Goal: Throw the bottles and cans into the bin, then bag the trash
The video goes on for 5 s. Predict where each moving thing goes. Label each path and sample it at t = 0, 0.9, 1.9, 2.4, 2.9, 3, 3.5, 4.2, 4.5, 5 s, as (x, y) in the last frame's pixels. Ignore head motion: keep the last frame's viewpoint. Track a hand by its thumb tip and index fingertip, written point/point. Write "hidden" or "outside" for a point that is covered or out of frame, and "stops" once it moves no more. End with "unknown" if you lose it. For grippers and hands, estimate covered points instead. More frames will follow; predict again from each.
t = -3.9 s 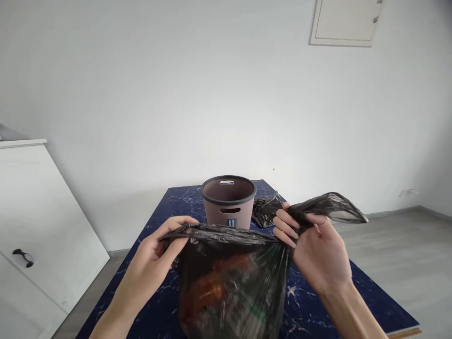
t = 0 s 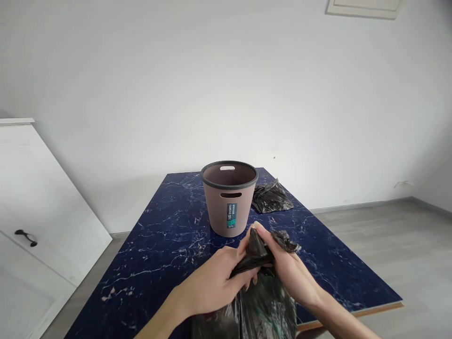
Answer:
filled black trash bag: (246, 309) (249, 310) (242, 302) (244, 302) (274, 294) (295, 289) (329, 237) (331, 245) stops
left hand: (259, 266)/(260, 282) (248, 248)/(250, 234) (223, 238)/(223, 244) (215, 237)/(215, 243) (200, 232)/(204, 241) (203, 235)/(206, 244) (212, 244)/(212, 249) (214, 246)/(213, 250) (214, 248)/(213, 253) (214, 255)/(215, 260)

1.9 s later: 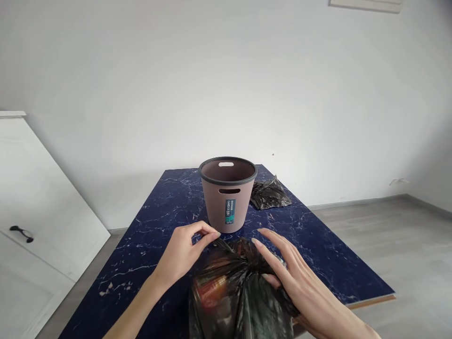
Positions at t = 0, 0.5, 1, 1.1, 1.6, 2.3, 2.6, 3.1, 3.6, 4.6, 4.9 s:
filled black trash bag: (239, 297) (241, 297) (271, 289) (292, 283) (326, 233) (328, 240) stops
empty crumpled black trash bag: (269, 195) (269, 195) (269, 195) (269, 195) (269, 195) (269, 195) (269, 195) (269, 195) (269, 195) (255, 246) (241, 252)
left hand: (221, 234)/(221, 240) (213, 233)/(213, 239) (197, 228)/(202, 237) (200, 231)/(204, 240) (209, 240)/(209, 245) (211, 242)/(211, 246) (211, 244)/(211, 249) (212, 250)/(213, 255) (211, 252)/(213, 258) (213, 262)/(214, 260) (209, 263)/(205, 254)
right hand: (284, 275)/(256, 244) (262, 282)/(249, 254) (293, 253)/(285, 251) (310, 245)/(304, 240) (351, 223)/(349, 220) unknown

